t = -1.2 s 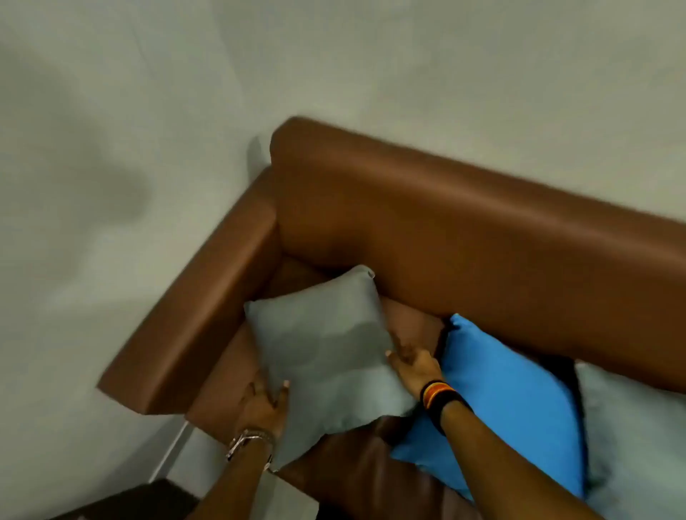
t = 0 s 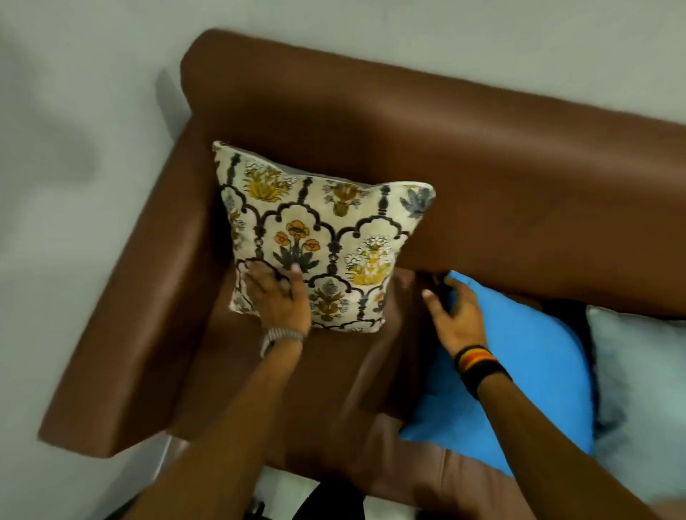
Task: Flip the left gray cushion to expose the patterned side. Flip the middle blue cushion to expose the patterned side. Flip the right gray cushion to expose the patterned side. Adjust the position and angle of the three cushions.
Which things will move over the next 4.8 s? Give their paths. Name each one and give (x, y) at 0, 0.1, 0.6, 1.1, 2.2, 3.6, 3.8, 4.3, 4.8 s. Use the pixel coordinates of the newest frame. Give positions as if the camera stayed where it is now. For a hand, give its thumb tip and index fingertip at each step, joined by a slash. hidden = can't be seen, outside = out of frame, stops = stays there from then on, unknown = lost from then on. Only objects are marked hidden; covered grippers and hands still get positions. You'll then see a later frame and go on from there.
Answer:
blue cushion with fan pattern: (509, 381) (509, 381) (534, 398) (572, 317) (536, 311) (536, 311) (533, 308) (515, 285) (545, 287)
cream floral cushion with gray back: (645, 402) (645, 402) (645, 402) (645, 402) (678, 428) outside stops
left hand: (298, 266)/(254, 265) (370, 322)/(330, 301) (490, 383)/(454, 360) (508, 292)/(456, 277) outside/(641, 411) (608, 374)/(535, 366) (515, 325)/(444, 316) (460, 292)/(435, 297) (464, 302)/(455, 316)
right hand: (425, 293)/(442, 287) (496, 339)/(511, 338) (580, 392)/(580, 386) (662, 321)/(624, 303) outside outside (663, 353)/(621, 340) (605, 270)/(602, 260) (635, 293)/(631, 277)

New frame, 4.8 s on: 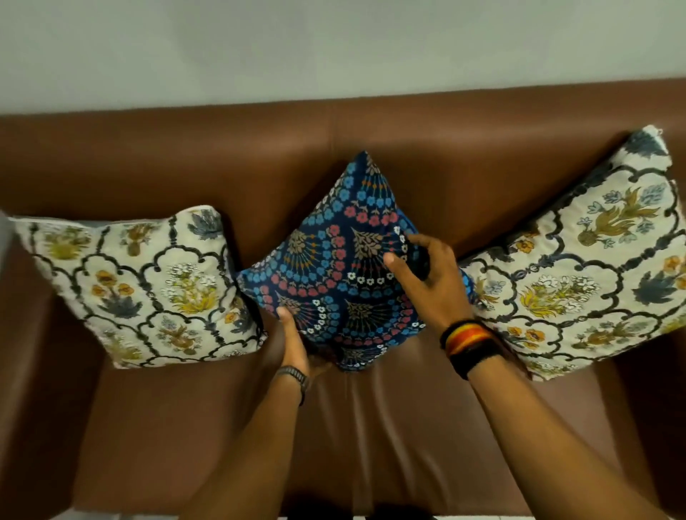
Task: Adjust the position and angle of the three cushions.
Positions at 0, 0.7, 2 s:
cream floral cushion with gray back: (150, 289) (160, 288) (125, 281)
blue cushion with fan pattern: (348, 270) (334, 271) (349, 274)
left hand: (282, 303)/(312, 316) (89, 299)/(87, 315) (319, 294)/(322, 306)
right hand: (389, 257)/(405, 241) (169, 296)/(223, 281) (380, 260)/(422, 246)

